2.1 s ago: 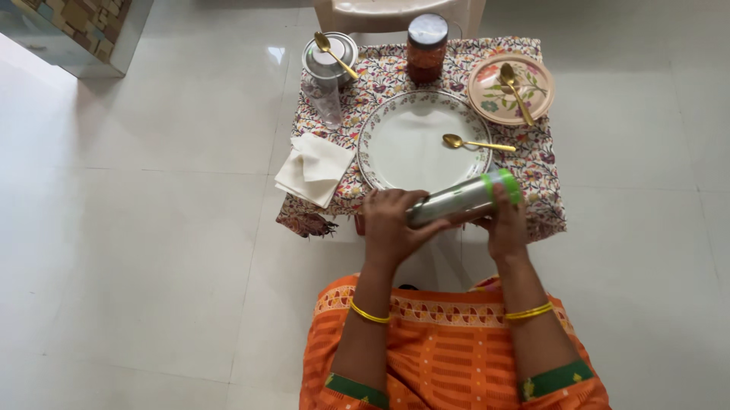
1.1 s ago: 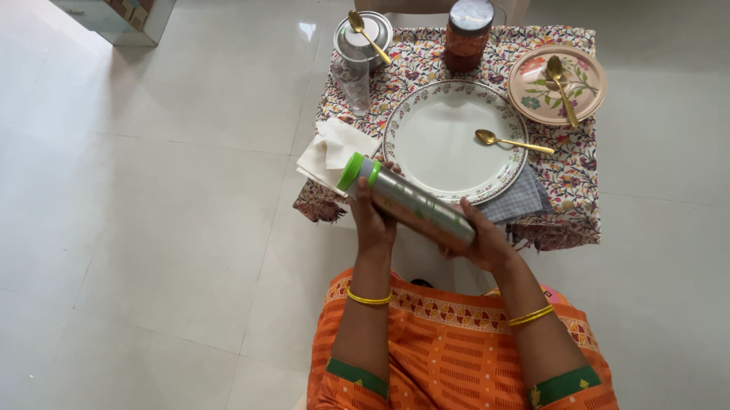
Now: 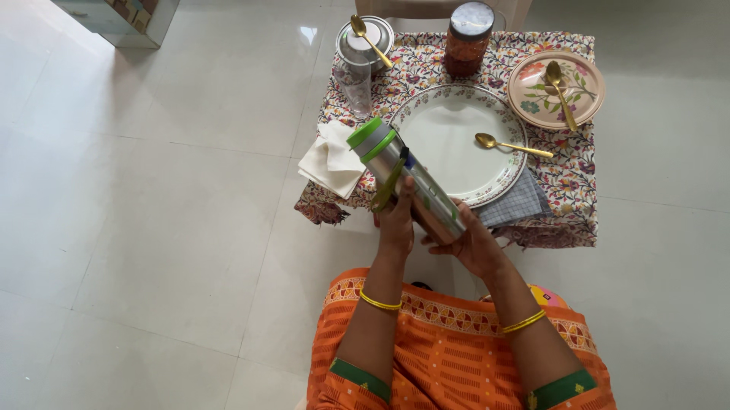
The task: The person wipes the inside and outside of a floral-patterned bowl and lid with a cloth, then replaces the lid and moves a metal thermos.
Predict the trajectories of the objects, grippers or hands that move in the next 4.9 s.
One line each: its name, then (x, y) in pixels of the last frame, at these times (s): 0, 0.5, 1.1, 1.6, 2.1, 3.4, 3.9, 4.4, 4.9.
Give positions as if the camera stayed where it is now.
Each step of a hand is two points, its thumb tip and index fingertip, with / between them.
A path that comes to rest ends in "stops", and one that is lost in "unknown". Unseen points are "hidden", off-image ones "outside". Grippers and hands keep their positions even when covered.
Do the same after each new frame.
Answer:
steel thermos with green lid: (408, 182) (417, 186) (416, 199) (413, 201) (415, 200) (404, 199) (418, 203) (443, 196) (419, 190)
left hand: (411, 181)/(407, 165) (403, 187)/(411, 157) (389, 185)/(414, 176) (401, 191)/(408, 171) (404, 186)/(399, 166) (400, 183)/(383, 170) (412, 192)/(421, 172) (401, 197)/(405, 162) (426, 196)/(409, 170)
right hand: (461, 205)/(433, 204) (461, 213)/(428, 219) (430, 253)/(430, 211) (428, 255)/(427, 211) (431, 252)/(433, 210) (424, 251)/(433, 211) (448, 227)/(423, 223) (466, 254)/(431, 231) (428, 255)/(430, 211)

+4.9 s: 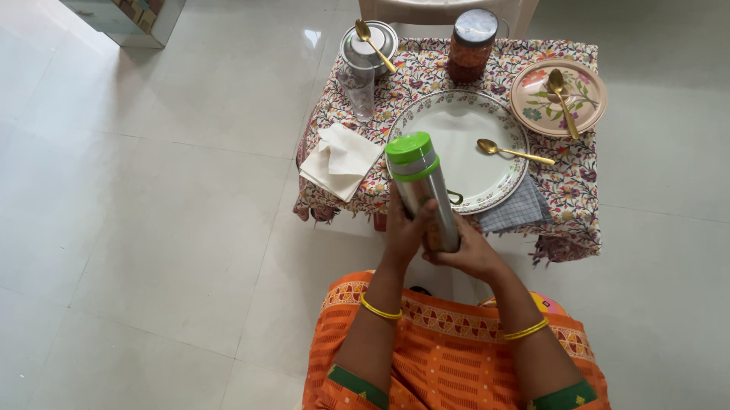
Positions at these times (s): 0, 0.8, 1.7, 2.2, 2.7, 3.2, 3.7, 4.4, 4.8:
steel thermos with green lid: (423, 195) (435, 201) (442, 200) (442, 194) (428, 192) (422, 222) (472, 212) (463, 67) (423, 51)
left hand: (431, 201)/(414, 175) (393, 197)/(405, 174) (458, 228)/(443, 185) (464, 218)/(431, 177) (408, 197)/(407, 173) (421, 207)/(430, 188) (479, 240)/(461, 193) (379, 185)/(376, 153) (383, 181)/(384, 152)
right hand: (430, 260)/(433, 216) (449, 265)/(432, 232) (436, 259)/(440, 225) (444, 244)/(445, 207) (435, 253)/(446, 207) (435, 269)/(432, 226) (449, 244)/(476, 192) (449, 80)/(499, 32) (417, 48)/(442, 24)

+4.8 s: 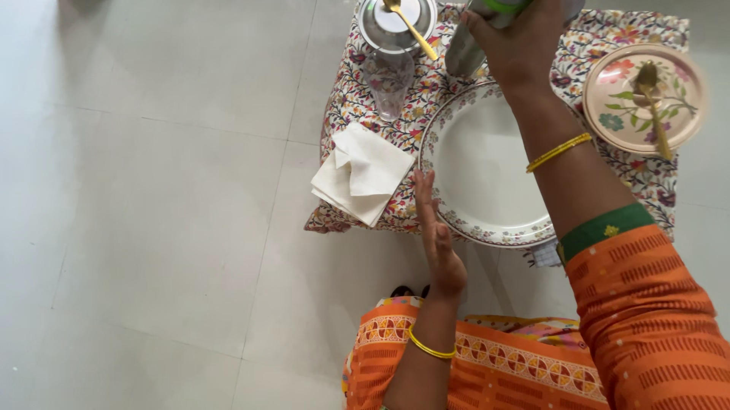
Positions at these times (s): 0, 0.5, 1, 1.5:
steel thermos with green lid: (477, 28) (477, 31) (492, 10) (492, 10)
left hand: (438, 226)/(427, 172) (441, 227)/(430, 171) (513, 229)/(434, 180) (512, 246)/(448, 197)
right hand: (468, 22)/outside (474, 33)/outside (576, 203)/(678, 116) (563, 258)/(676, 215)

